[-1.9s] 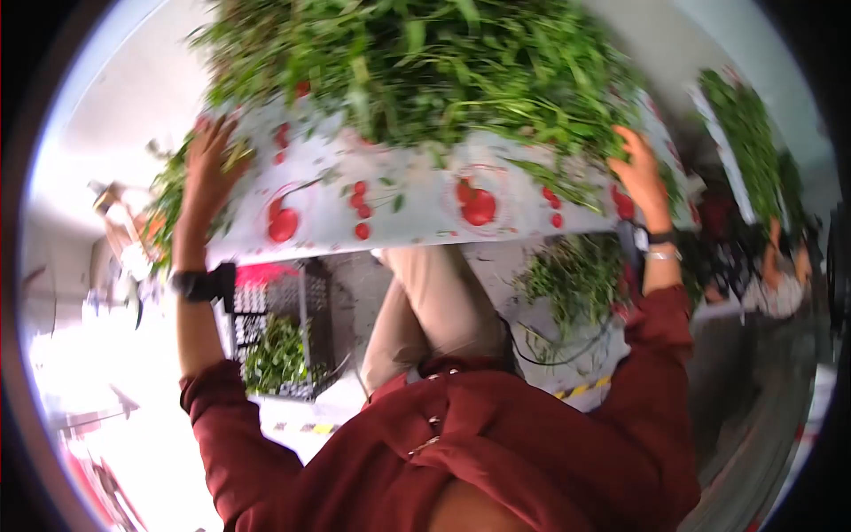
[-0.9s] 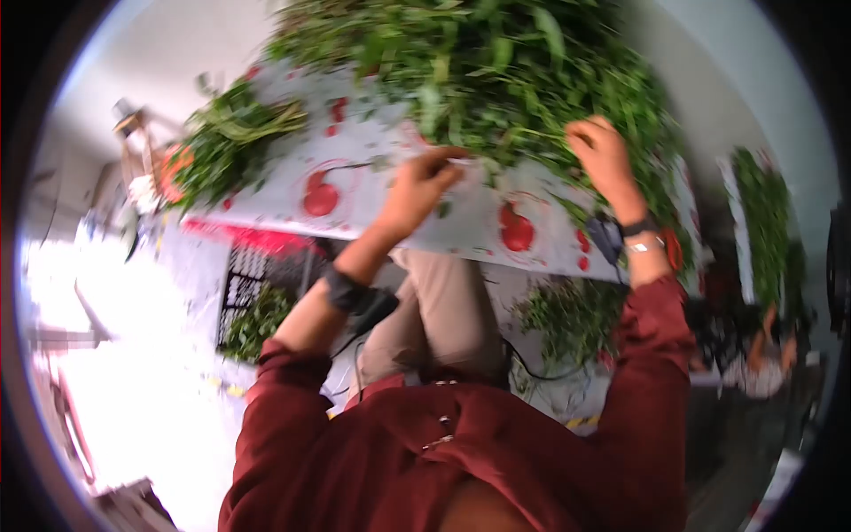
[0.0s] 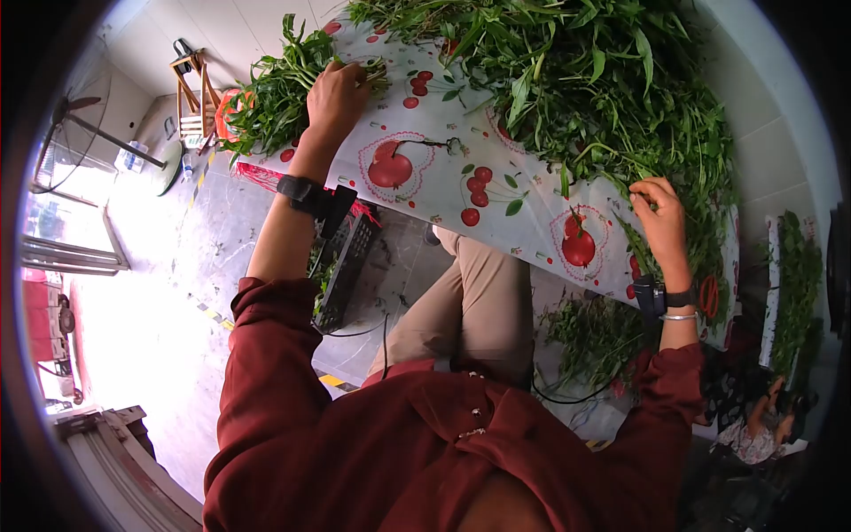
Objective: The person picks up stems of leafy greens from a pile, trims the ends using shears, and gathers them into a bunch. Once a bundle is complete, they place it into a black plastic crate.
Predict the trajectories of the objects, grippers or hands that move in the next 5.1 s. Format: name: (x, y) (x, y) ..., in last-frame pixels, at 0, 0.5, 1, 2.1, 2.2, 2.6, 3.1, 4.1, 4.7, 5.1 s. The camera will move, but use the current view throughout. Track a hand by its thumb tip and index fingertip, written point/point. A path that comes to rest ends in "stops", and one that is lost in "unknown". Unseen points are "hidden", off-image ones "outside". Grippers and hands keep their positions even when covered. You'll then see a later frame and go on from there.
bundle of sorted leafy greens: (286, 93) (286, 90) (290, 92) (287, 86) (287, 86) (290, 88) (300, 86) (309, 93) stops
small bunch of leafy green stems: hidden hidden hidden hidden hidden hidden hidden (636, 168) (632, 191) (621, 221)
left hand: (365, 83)/(362, 78) (363, 82)/(354, 82) (370, 84)/(364, 84) (351, 98)/(356, 59) (350, 103)/(350, 58) (352, 107)/(343, 62) (362, 109)/(357, 63) (584, 186)/(585, 191) (596, 186)/(604, 193) (583, 177)/(596, 180)
right hand: (635, 197)/(635, 189) (634, 201)/(633, 195) (635, 202)/(634, 196) (399, 102)/(398, 93) (389, 103)/(392, 94) (388, 109)/(394, 103) (513, 121)/(516, 122) (662, 187)/(661, 181) (653, 211)/(659, 198) (651, 255)/(655, 235)

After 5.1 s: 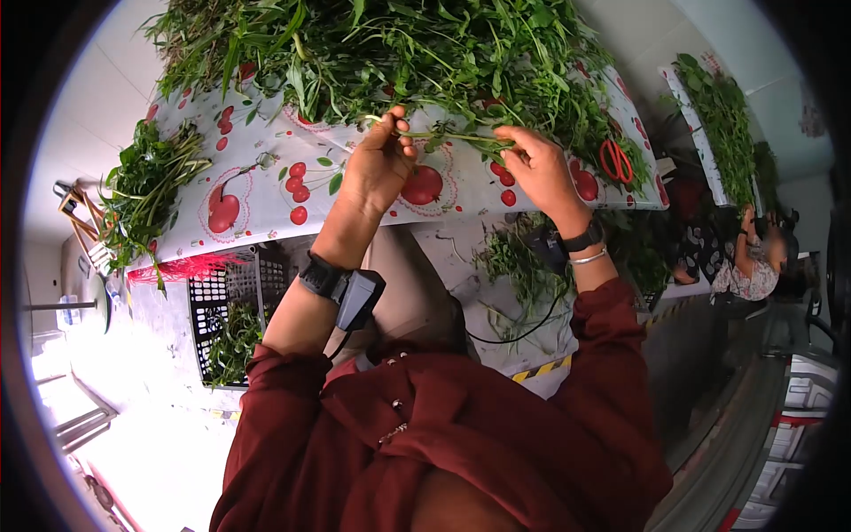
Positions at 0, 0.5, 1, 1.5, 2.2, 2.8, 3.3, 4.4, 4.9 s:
small bunch of leafy green stems: (449, 136) (443, 142) (435, 139) (434, 126) (443, 134) (402, 133) (403, 131) (401, 144) (407, 153)
left hand: (386, 117)/(400, 112) (369, 127)/(386, 124) (363, 126)/(381, 124) (371, 126)/(386, 124) (368, 129)/(384, 120) (379, 131)/(392, 121) (384, 130)/(394, 124) (372, 125)/(383, 121) (371, 128)/(381, 129)
right hand: (507, 152)/(500, 129) (517, 132)/(517, 126) (482, 142)/(480, 133) (495, 107)/(492, 105) (679, 5)/outside (374, 106)/(373, 105) (390, 136)/(384, 115) (413, 139)/(404, 117) (463, 106)/(466, 103)

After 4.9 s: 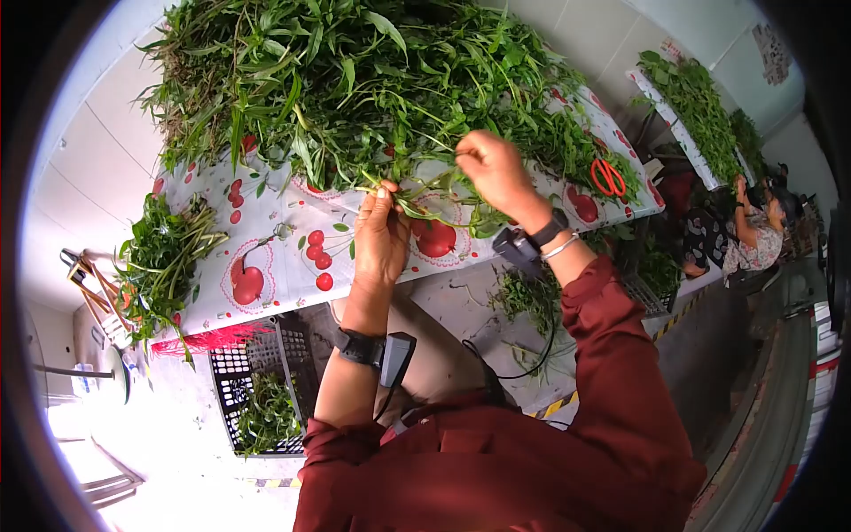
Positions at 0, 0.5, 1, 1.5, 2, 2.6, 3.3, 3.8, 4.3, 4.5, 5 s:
right hand: (462, 157)/(464, 153) (589, 104)/(587, 95) (433, 163)/(428, 152) (461, 132)/(461, 128) (489, 170)/(485, 167) (541, 136)/(532, 129) (562, 82)/(556, 80) (435, 166)/(431, 164) (422, 195)/(417, 192) (434, 170)/(424, 166) (429, 140)/(437, 138)

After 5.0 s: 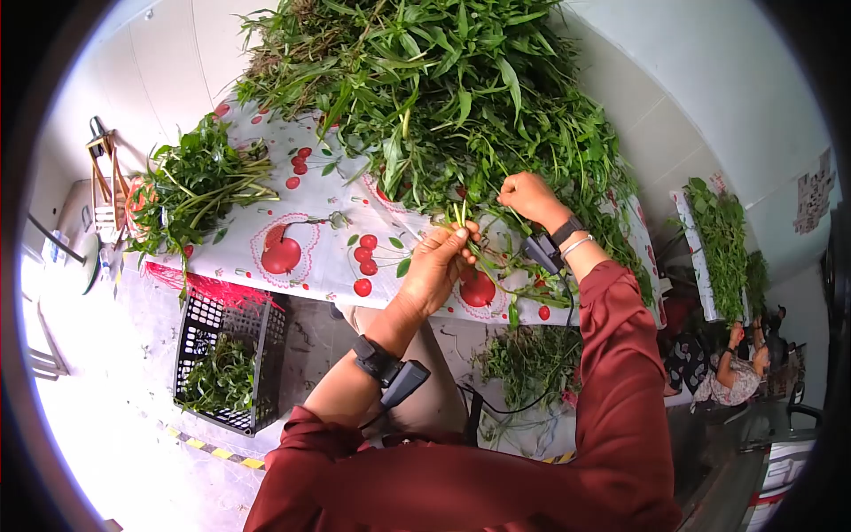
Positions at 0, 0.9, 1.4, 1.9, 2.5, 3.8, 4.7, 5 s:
right hand: (500, 197)/(506, 198) (495, 229)/(502, 242) (492, 222)/(491, 229) (472, 226)/(485, 225) (563, 190)/(570, 202) (552, 237)/(548, 229) (541, 222)/(530, 207) (464, 216)/(460, 194)

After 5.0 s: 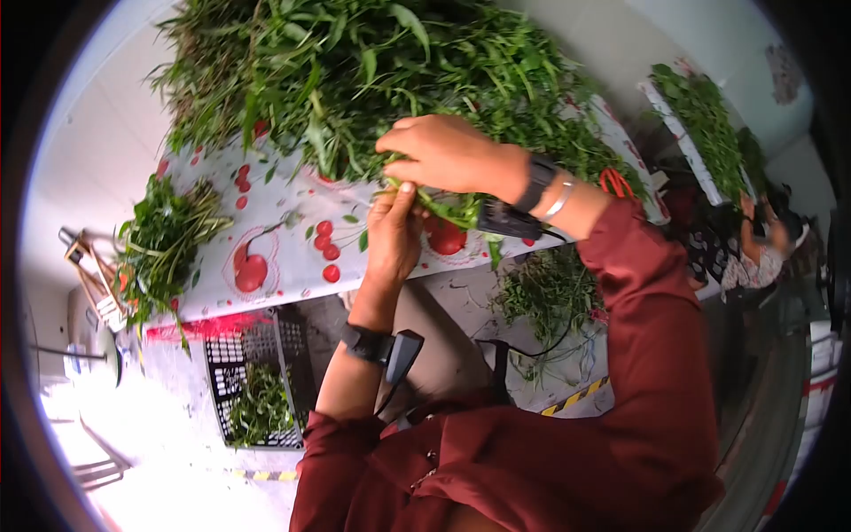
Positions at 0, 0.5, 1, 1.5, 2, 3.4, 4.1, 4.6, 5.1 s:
small bunch of leafy green stems: (449, 207) (452, 219) (449, 203) (451, 204) (450, 200) (444, 182) (447, 201) (437, 197) (434, 196)
left hand: (408, 183)/(416, 188) (414, 185)/(428, 186) (391, 183)/(402, 179) (388, 184)/(399, 181) (388, 183)/(399, 184) (376, 186)/(387, 184) (408, 183)/(412, 174) (400, 182)/(408, 174) (400, 179)/(413, 174)
right hand: (395, 169)/(387, 149) (414, 153)/(424, 148) (529, 105)/(531, 96) (514, 185)/(507, 177) (515, 177)/(511, 172) (540, 113)/(532, 117) (413, 156)/(406, 160) (403, 174)/(393, 159) (434, 196)/(438, 193)

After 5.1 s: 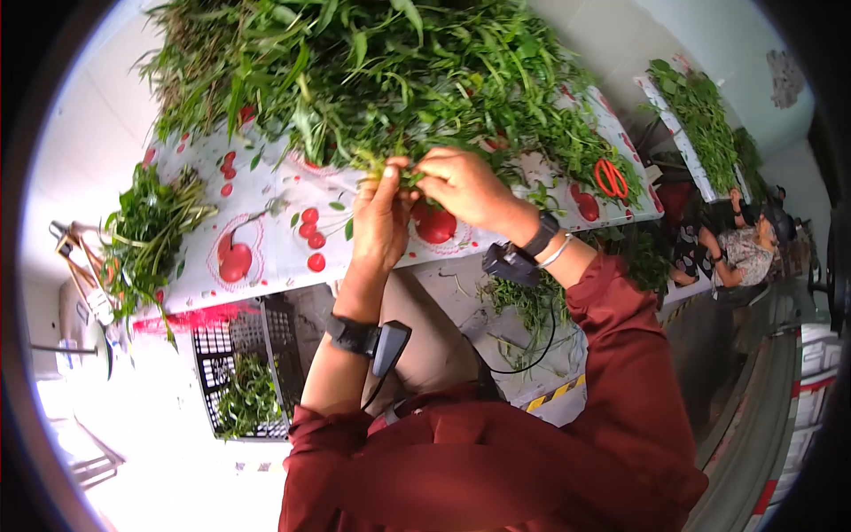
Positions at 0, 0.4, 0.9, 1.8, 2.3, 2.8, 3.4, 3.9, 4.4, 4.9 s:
small bunch of leafy green stems: (423, 184) (453, 182) (449, 183) (447, 183) (453, 184) (450, 188) (436, 182) (439, 187) (448, 178) (444, 181)
left hand: (388, 165)/(402, 160) (386, 167)/(399, 169) (390, 170)/(401, 167) (387, 166)/(401, 165) (387, 170)/(399, 166) (388, 167)/(402, 161) (384, 166)/(399, 154) (389, 168)/(402, 162) (377, 169)/(385, 166) (379, 168)/(388, 164)
right hand: (423, 183)/(427, 180) (475, 123)/(468, 117) (495, 45)/(485, 38) (477, 61)/(480, 63) (600, 6)/(580, 5) (624, 25)/(607, 22) (509, 151)/(499, 156) (501, 165)/(490, 169) (531, 154)/(522, 149) (527, 103)/(514, 96)

